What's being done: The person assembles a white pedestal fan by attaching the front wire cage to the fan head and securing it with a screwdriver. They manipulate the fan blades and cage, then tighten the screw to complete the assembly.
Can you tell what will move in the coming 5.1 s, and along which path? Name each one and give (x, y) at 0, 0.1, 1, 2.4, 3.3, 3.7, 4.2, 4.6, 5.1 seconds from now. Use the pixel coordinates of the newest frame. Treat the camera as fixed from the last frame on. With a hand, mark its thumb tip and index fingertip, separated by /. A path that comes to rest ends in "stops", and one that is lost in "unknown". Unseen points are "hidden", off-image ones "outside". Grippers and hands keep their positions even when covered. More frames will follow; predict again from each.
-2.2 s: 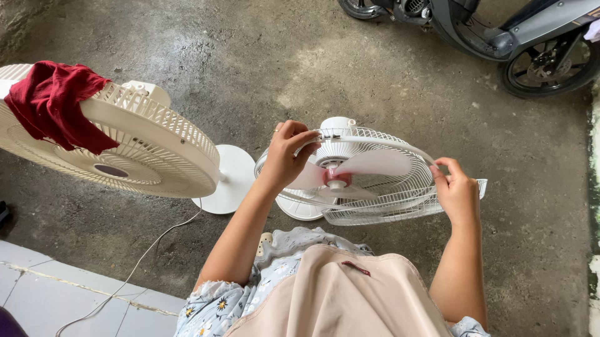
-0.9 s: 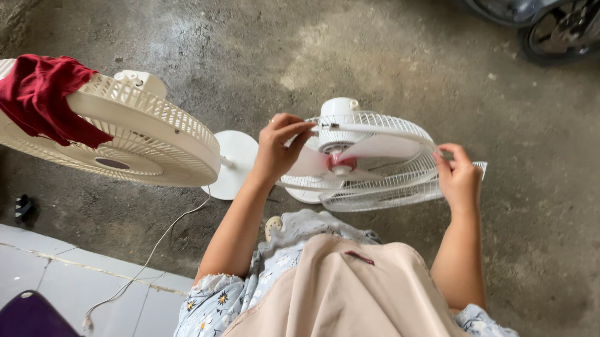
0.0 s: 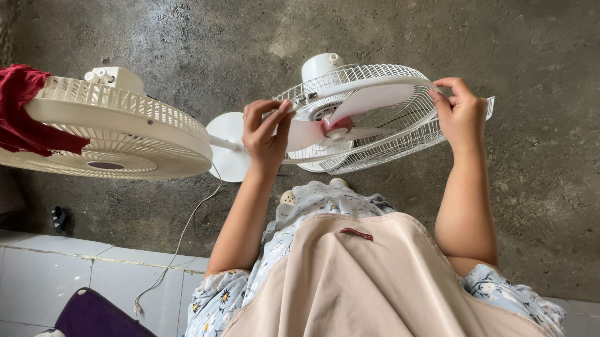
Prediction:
white front wire fan cage: (403, 145) (402, 145) (397, 161) (378, 210) (351, 192) (357, 181) (358, 181) (354, 181) (376, 196)
yellow-handled screwdriver: hidden hidden hidden (274, 168) (274, 168) (274, 168) (269, 177) (286, 187) (335, 209)
white plastic fan rim ring: (349, 122) (349, 120) (337, 125) (355, 93) stops
left hand: (292, 109)/(289, 101) (287, 111)/(288, 104) (279, 112)/(282, 106) (257, 195)/(254, 194) (268, 192)/(266, 193) (268, 192)/(268, 185) (260, 189)/(253, 188) (276, 196)/(271, 198) (325, 208)/(325, 209)
right hand: (431, 90)/(436, 84) (432, 90)/(436, 84) (420, 127)/(440, 110) (393, 203)/(398, 202) (360, 192)/(362, 194) (361, 173)/(363, 173) (363, 171)/(365, 169) (350, 172)/(352, 175) (375, 199)/(376, 200)

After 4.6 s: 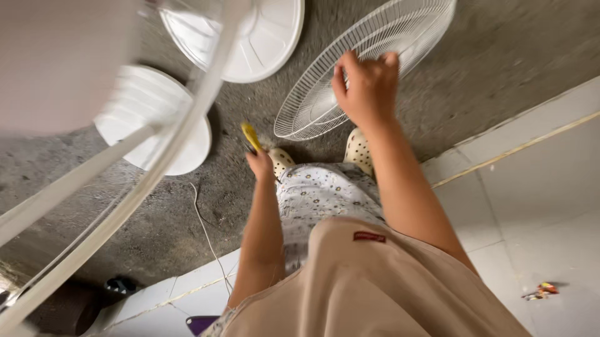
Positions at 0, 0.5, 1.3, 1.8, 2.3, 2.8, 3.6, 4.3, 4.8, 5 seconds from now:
white front wire fan cage: (361, 67) (506, 329) hidden hidden hidden hidden hidden hidden hidden hidden
yellow-handled screwdriver: (252, 140) (298, 303) outside outside hidden hidden hidden hidden hidden hidden
white plastic fan rim ring: (103, 122) (103, 122) (103, 122) (103, 122) (103, 122) (103, 122) outside outside outside outside
left hand: (258, 143)/(255, 148) (304, 217)/(309, 208) outside outside unknown
right hand: (337, 68)/(343, 73) (413, 176)/(420, 170) unknown

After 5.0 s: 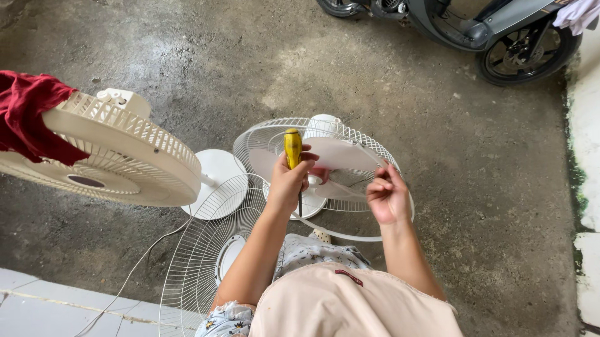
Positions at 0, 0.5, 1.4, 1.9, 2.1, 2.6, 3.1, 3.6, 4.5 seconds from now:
yellow-handled screwdriver: (295, 164) (273, 165) (245, 156) (247, 150) (254, 150) (265, 146) (266, 134) (261, 145) (271, 146)
white plastic fan rim ring: (328, 185) (303, 179) (341, 176) (321, 180) (318, 183) (326, 187) (337, 186) (326, 181) (327, 181)
left hand: (310, 163)/(308, 148) (297, 165)/(280, 151) (254, 143)/(242, 140) (253, 145)/(244, 137) (258, 148)/(251, 138) (267, 142)/(261, 131) (274, 134)/(271, 123) (273, 144)/(268, 132) (280, 145)/(277, 132)
right hand: (394, 164)/(388, 163) (379, 176)/(365, 174) (445, 183)/(414, 174) (399, 210)/(356, 208) (369, 210)/(375, 196) (380, 190)/(385, 184) (395, 157)/(397, 152) (389, 179)/(395, 173) (384, 173)/(392, 170)

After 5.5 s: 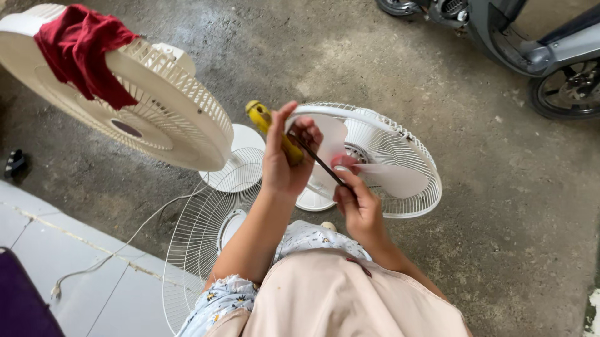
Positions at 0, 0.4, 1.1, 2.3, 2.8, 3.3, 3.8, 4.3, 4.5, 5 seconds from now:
yellow-handled screwdriver: (294, 146) (291, 142) (299, 137) (431, 221) (426, 209) (416, 167) (424, 168) (449, 168) (456, 165) (447, 166)
white plastic fan rim ring: (361, 162) (361, 162) (361, 162) (361, 162) (350, 164) (342, 168) (333, 165) (331, 163) (331, 159) (333, 155)
left hand: (275, 118)/(295, 109) (252, 113)/(280, 108) (290, 107)/(295, 119) (354, 152)/(359, 136) (366, 132)/(376, 121) (368, 134)/(374, 123) (374, 133)/(378, 123) (383, 131)/(386, 126) (388, 127)/(390, 124) (391, 116)/(392, 115)
right hand: (341, 188)/(336, 173) (350, 197)/(345, 183) (354, 182)/(345, 170) (498, 189)/(472, 195) (411, 193)/(410, 182) (406, 157)/(411, 152) (411, 154)/(415, 154) (422, 154)/(427, 150) (426, 151)/(434, 149) (428, 150)/(433, 147)

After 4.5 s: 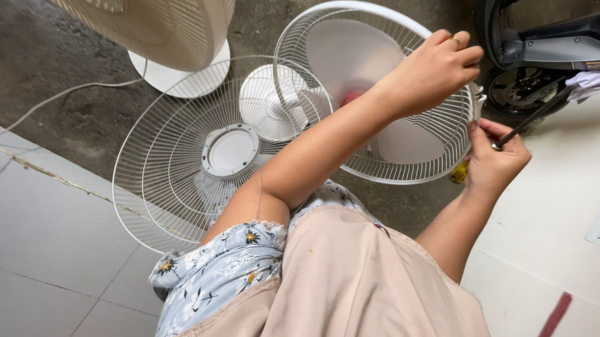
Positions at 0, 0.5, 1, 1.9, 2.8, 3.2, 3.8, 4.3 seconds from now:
yellow-handled screwdriver: (497, 145) (484, 142) (483, 136) (487, 134) (489, 142) (490, 145) (484, 143) (480, 135)
white plastic fan rim ring: (375, 93) (371, 88) (373, 88) (381, 98) (421, 132) (455, 148) (445, 139) (453, 129)
left hand: (458, 79)/(462, 76) (462, 67)/(463, 66) (452, 78)/(464, 66) (419, 37)/(426, 24) (325, 61)/(333, 55) (309, 56)/(320, 47) (305, 49)/(305, 54) (306, 39)/(306, 36)

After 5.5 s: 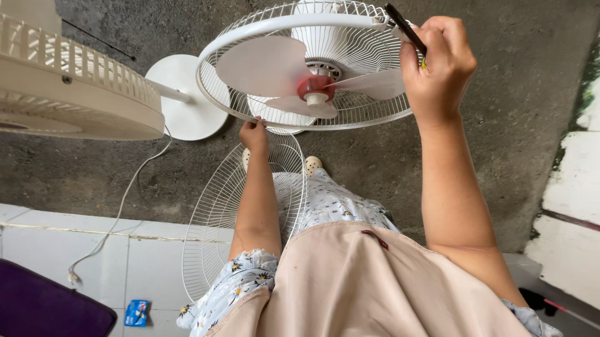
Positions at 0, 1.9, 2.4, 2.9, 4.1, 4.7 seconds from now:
white front wire fan cage: (246, 215) (246, 215) (246, 215) (246, 215) (311, 184) (341, 174)
yellow-handled screwdriver: (417, 45) (487, 20) (469, 17) (436, 32) (357, 187) (385, 179)
white plastic fan rim ring: (314, 72) (352, 38) (346, 49) (319, 61) (334, 72) (322, 69)
right hand: (410, 36)/(416, 39) outside (420, 6)/outside (404, 36)/(414, 25) (350, 206)/(356, 193) (369, 193)/(377, 187)

